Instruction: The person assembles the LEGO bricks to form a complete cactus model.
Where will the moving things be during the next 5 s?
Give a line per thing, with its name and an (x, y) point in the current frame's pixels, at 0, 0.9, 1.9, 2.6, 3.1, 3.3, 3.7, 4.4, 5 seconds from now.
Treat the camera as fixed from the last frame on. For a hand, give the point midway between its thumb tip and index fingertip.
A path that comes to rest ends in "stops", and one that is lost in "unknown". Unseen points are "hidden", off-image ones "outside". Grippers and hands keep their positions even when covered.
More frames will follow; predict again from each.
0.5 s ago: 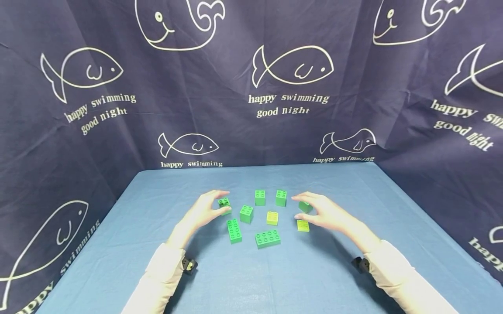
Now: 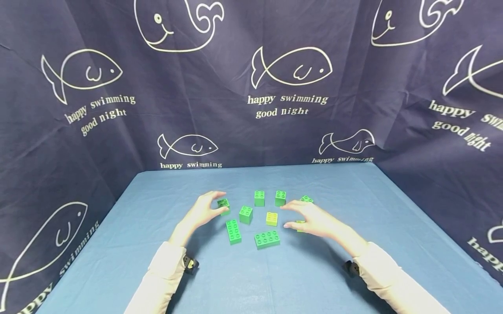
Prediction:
green square brick: (224, 207) (224, 207) (223, 208) (223, 209) (222, 207) (222, 206) (223, 207) (235, 207) (247, 214)
long green brick: (267, 239) (267, 239) (269, 239) (272, 240) (276, 235) (278, 231) (282, 226) (291, 222) (293, 218)
left hand: (231, 202) (226, 204) (224, 207) (225, 208) (223, 205) (223, 206) (225, 206) (237, 207) (249, 213)
right hand: (288, 218) (277, 233) (280, 238) (281, 242) (285, 235) (287, 232) (290, 226) (300, 223) (301, 219)

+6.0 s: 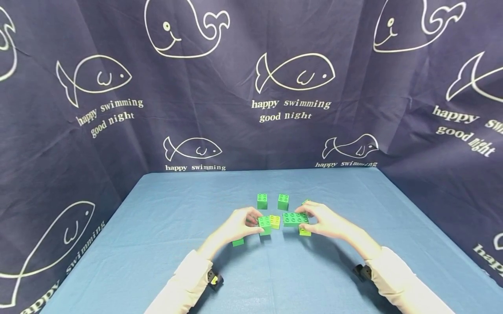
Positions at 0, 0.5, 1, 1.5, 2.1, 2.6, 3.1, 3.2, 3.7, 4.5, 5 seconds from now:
green square brick: (265, 226) (269, 233) (270, 237) stops
long green brick: (296, 219) (293, 220) (284, 224) (280, 228) stops
left hand: (268, 224) (271, 233) stops
right hand: (303, 221) (300, 221) (291, 225) (286, 229) stops

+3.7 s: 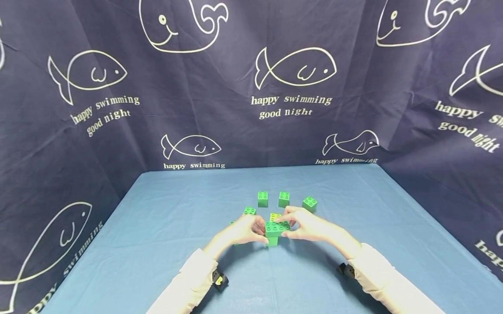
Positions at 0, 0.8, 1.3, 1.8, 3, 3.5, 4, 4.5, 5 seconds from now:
left hand: (271, 237) (271, 237) (273, 236) (273, 235) (276, 216) (279, 216) (277, 220) (276, 221) (275, 214)

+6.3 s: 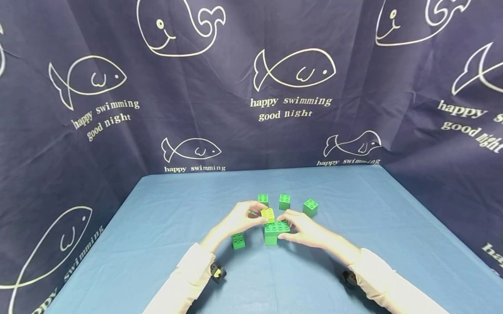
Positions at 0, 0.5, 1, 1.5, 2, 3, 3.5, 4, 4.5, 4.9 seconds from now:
left hand: (273, 215) (275, 219) (275, 222) (274, 223) stops

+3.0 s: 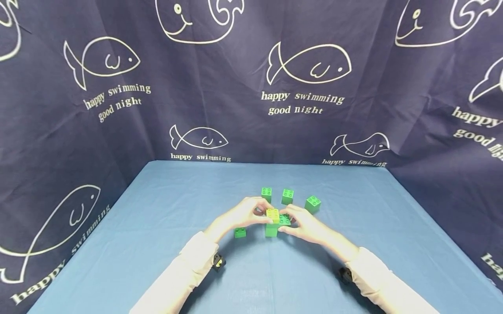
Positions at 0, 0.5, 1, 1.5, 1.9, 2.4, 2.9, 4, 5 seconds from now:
left hand: (278, 218) (279, 218) (278, 219) (278, 220) (278, 220) (271, 218) (254, 216) (245, 224) (246, 226)

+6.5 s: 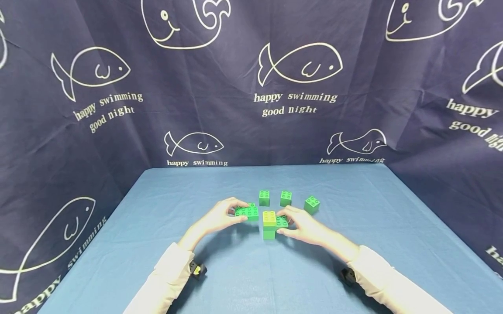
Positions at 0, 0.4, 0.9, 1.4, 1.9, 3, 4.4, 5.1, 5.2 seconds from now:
long green brick: (247, 213) (250, 210) (255, 208) (261, 210) stops
left hand: (252, 213) (256, 209) (261, 209) (266, 210) (268, 212) (270, 214) (270, 215) stops

